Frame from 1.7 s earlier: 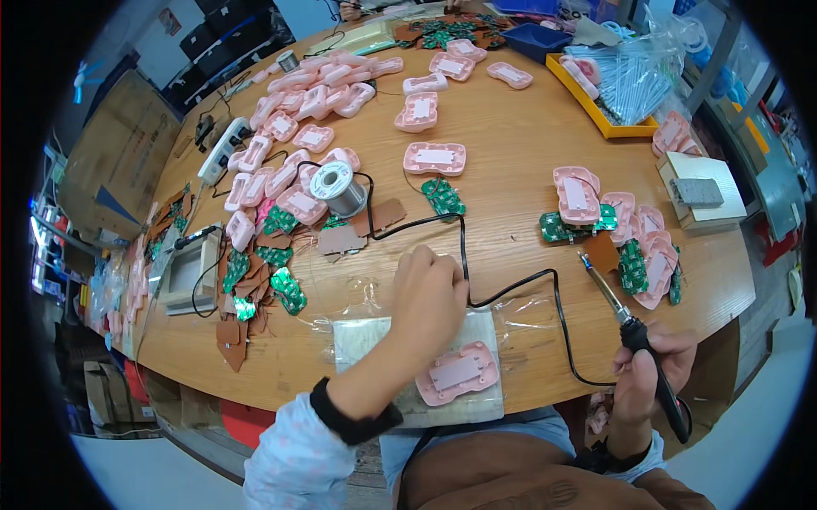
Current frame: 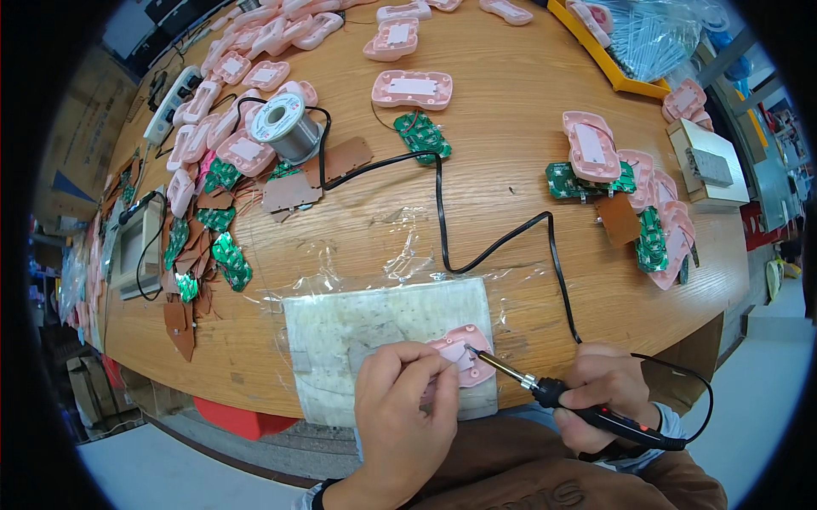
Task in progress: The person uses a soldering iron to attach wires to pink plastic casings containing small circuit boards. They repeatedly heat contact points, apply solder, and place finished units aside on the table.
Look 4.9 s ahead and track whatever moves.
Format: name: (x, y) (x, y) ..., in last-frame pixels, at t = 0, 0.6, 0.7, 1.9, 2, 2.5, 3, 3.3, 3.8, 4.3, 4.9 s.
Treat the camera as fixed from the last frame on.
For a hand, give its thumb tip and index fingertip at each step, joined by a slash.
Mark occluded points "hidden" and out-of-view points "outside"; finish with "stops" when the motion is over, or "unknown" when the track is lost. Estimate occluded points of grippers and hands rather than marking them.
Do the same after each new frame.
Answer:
black soldering iron: (551, 393) (569, 394) (568, 396) (617, 352) (612, 354) (625, 357) (588, 341) (618, 323) (509, 346) (562, 417) (559, 412)
pink plastic casing: (457, 357) (456, 358) (456, 358) (442, 365) (442, 365) (442, 365) (442, 365) (442, 365) (438, 366) (452, 359) (452, 358)
green and brown circuit board: (232, 261) (232, 261) (232, 261) (232, 261) (238, 259) (237, 267) (509, 439) (490, 380) (423, 419) hidden hidden
left hand: (445, 372)/(440, 367) (452, 377)/(446, 373) (452, 378)/(447, 374) (222, 274)/(217, 259) (218, 275)/(216, 258) (208, 266)/(211, 255) (499, 430)/(495, 410) (498, 397)/(503, 402) (448, 401)/(441, 394) (449, 379)/(446, 374) (454, 381)/(451, 375)
right hand: (552, 414)/(568, 404) (568, 413)/(586, 397) (567, 416)/(585, 400) (624, 372)/(643, 354) (618, 374)/(638, 356) (633, 387)/(649, 350) (513, 424)/(557, 397) (536, 400)/(600, 367) (494, 386)/(488, 367) (561, 440)/(575, 424) (555, 431)/(573, 418)

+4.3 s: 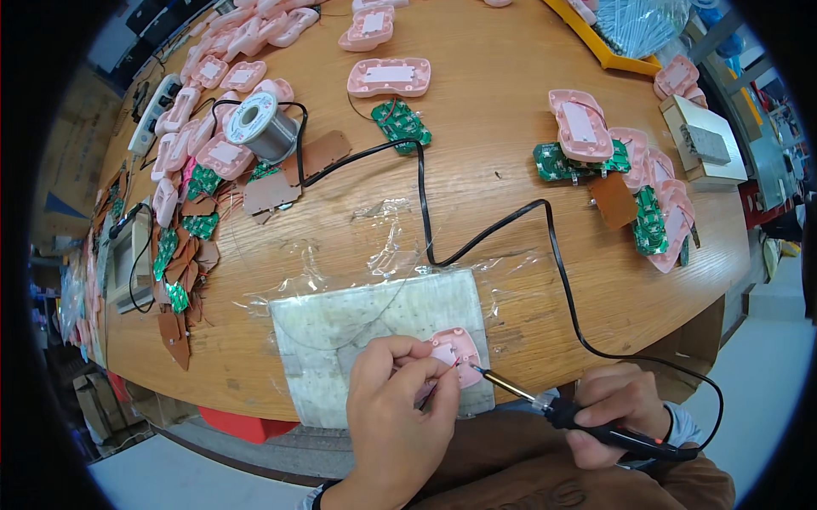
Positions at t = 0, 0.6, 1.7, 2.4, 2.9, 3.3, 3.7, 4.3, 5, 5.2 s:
black soldering iron: (562, 412) (558, 407) (554, 388) (560, 378) (562, 380) (687, 357) (746, 330) (724, 284) (690, 316) (669, 362)
pink plastic casing: (444, 356) (444, 355) (442, 347) (442, 346) (443, 347) (436, 354) (627, 132) (607, 126) stops
pink plastic casing: (389, 76) (389, 76) (389, 76) (389, 76) (389, 76) (389, 76) (389, 76) (404, 82) (436, 361) (436, 361)
pink plastic casing: (370, 27) (370, 27) (370, 27) (370, 27) (370, 27) (370, 27) (370, 27) (409, 30) (417, 49) (417, 49)
strand of solder wire: (338, 347) (338, 347) (338, 347) (338, 347) (338, 347) hidden hidden hidden (384, 208) (367, 250)
left hand: (443, 376)/(439, 371) (448, 378)/(444, 372) (441, 360)/(433, 367) (438, 358)/(433, 365) (444, 364)/(432, 361) (459, 379)/(429, 315) (656, 151)/(599, 137) (387, 100)/(394, 68) (446, 245)/(435, 230) (437, 317)/(431, 312)
right hand: (561, 436)/(575, 420) (555, 426)/(573, 414) (549, 410)/(570, 393) (558, 400)/(579, 387) (562, 400)/(585, 388) (694, 389)/(713, 356) (760, 363)/(754, 340) (740, 304)/(735, 296) (705, 337)/(712, 319) (669, 387)/(691, 358)

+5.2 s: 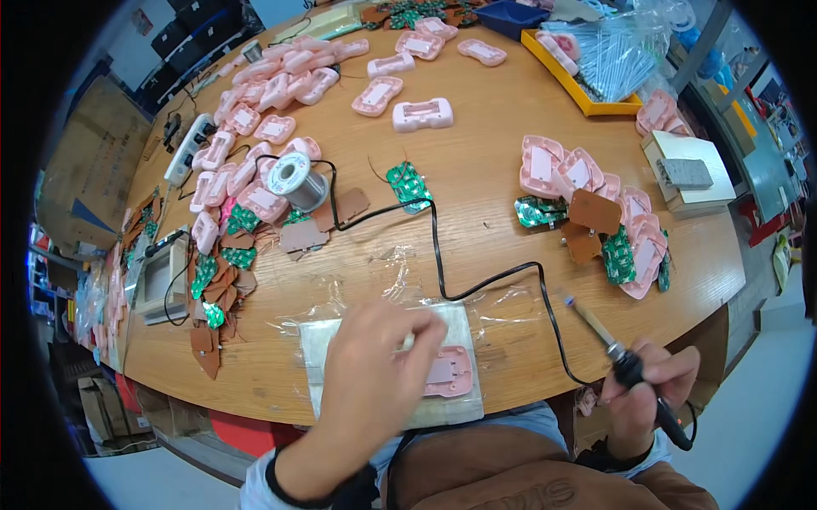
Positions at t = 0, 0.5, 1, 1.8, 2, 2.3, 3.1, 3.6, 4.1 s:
black soldering iron: (628, 370) (535, 404) (530, 402) (533, 410) (529, 414) (564, 396) (581, 349) (579, 346) (604, 260)
green and brown circuit board: (408, 186) (408, 186) (408, 186) (408, 186) (408, 186) (408, 186) (408, 186) (406, 186) (454, 298)
strand of solder wire: (381, 284) (350, 359) (350, 372) (350, 398) (350, 398) hidden hidden hidden hidden
left hand: (434, 336)/(429, 332) (442, 393)/(435, 387) (446, 389)/(440, 384) (444, 392)/(440, 387) (443, 391)/(440, 385) (421, 371)/(414, 366) (397, 169)/(383, 173) (401, 167)/(386, 166) (425, 225)/(421, 224)
right hand: (628, 391)/(652, 366) (533, 427)/(546, 414) (530, 423)/(543, 408) (531, 431)/(542, 421) (529, 433)/(541, 426) (561, 413)/(579, 397) (583, 367)/(605, 349) (581, 358)/(603, 343) (566, 323)/(585, 278)

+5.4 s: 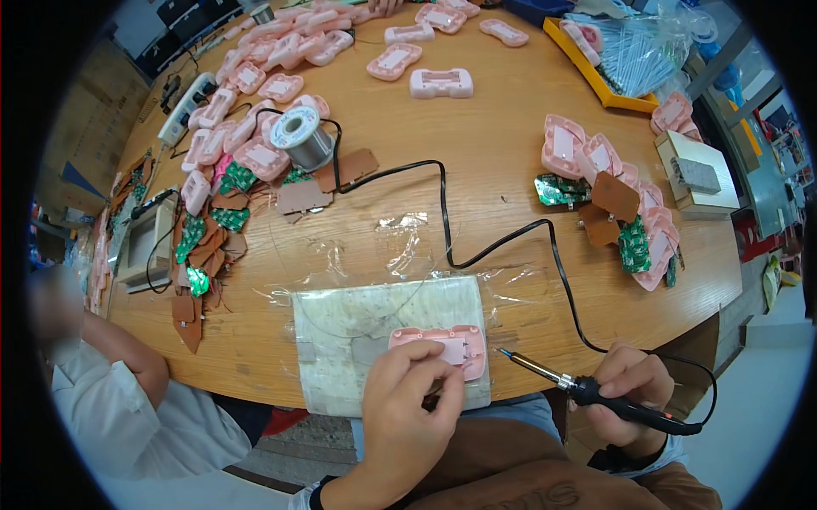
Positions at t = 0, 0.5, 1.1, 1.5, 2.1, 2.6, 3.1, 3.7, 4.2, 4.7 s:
black soldering iron: (585, 390) (547, 396) (545, 403) (587, 359) (606, 339) (589, 357) (548, 386) (546, 388) (573, 374) (598, 374)
green and brown circuit board: (430, 400) (430, 395) (429, 395) (427, 395) (421, 397) (418, 389) (435, 383) (433, 380) (431, 377) (437, 388)
left hand: (455, 379)/(447, 373) (447, 374)/(443, 369) (445, 372)/(441, 367) (444, 373)/(440, 369) (445, 375)/(439, 365) (445, 366)/(441, 359) (449, 360)/(447, 360) (453, 363)/(453, 351) (447, 354)/(446, 353) (450, 381)/(441, 337)
right hand: (577, 412)/(608, 386) (544, 418)/(567, 396) (544, 426)/(561, 412) (584, 394)/(609, 351) (624, 326)/(618, 326) (603, 365)/(613, 343) (545, 408)/(566, 388) (545, 409)/(562, 392) (564, 397)/(592, 374) (588, 396)/(621, 370)

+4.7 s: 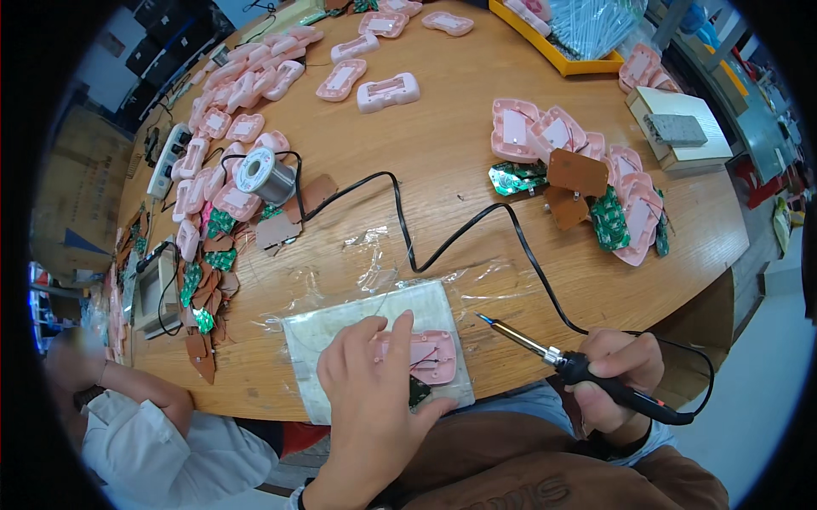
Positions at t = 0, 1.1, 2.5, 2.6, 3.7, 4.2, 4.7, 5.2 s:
black soldering iron: (574, 367) (692, 258) (661, 296) (662, 295) (531, 370) (524, 376) (538, 374) (538, 376)
pink plastic casing: (419, 356) (604, 145) stops
pink plastic casing: (388, 92) (397, 93) (412, 343) (413, 346) (430, 351) stops
green and brown circuit board: (417, 391) (588, 187) stops
left hand: (432, 384)/(413, 344) (401, 111)/(394, 96) (419, 384)/(422, 348) (419, 383)/(424, 349) (431, 371)/(425, 365) (431, 374)/(426, 367) (435, 380)/(431, 375) (436, 379)/(434, 372)
right hand: (567, 390)/(598, 362) (707, 273)/(712, 266) (669, 317)/(683, 294) (670, 315)/(685, 293) (530, 397)/(543, 372) (529, 397)/(539, 382) (543, 394)/(553, 374) (538, 397)/(549, 378)

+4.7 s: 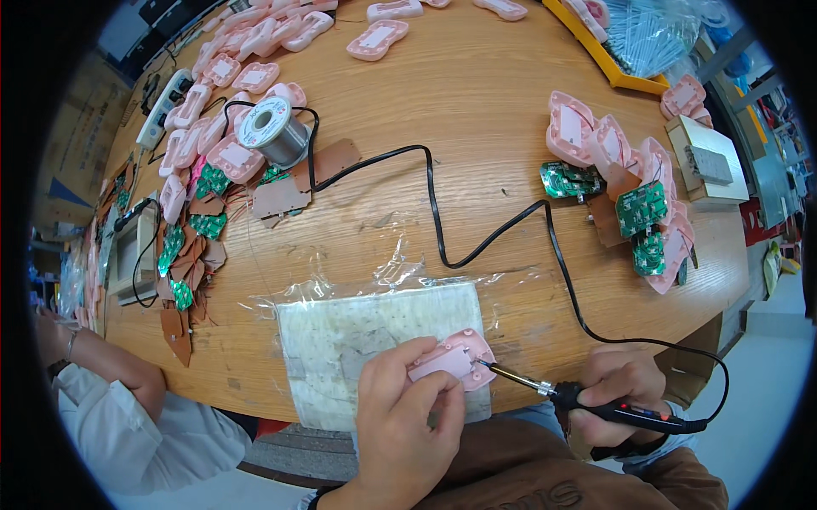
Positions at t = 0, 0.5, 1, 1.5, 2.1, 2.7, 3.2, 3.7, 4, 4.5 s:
black soldering iron: (568, 395) (567, 397) (598, 378) (629, 335) (612, 335) (609, 344) (628, 335) (657, 361) (572, 377) (603, 343)
green and brown circuit board: (331, 161) (331, 161) (331, 161) (331, 161) (331, 161) (331, 161) (204, 236) (346, 403) (477, 487) (483, 473)
brown-backed circuit board: (280, 198) (280, 198) (280, 198) (280, 198) (294, 199) (264, 319) stops
green and brown circuit board: (273, 175) (273, 175) (273, 175) (273, 175) (276, 185) (255, 250) (249, 258) stops
strand of solder wire: (347, 376) (347, 377) (352, 360) (359, 338) stops
left hand: (452, 392)/(451, 387) (453, 390)/(454, 384) (421, 369)/(413, 356) (237, 195)/(234, 184) (257, 223)/(247, 221) (244, 234)/(234, 228) (197, 238)/(203, 223) (428, 432)/(444, 411) (499, 446)/(510, 430) (508, 447)/(502, 405)
right hand: (569, 415)/(586, 397) (563, 417)/(581, 400) (595, 401)/(619, 379) (631, 354)/(653, 334) (615, 356)/(639, 331) (614, 367)/(638, 342) (631, 357)/(652, 335) (659, 432)/(658, 349) (521, 451)/(551, 420) (560, 417)/(606, 365)

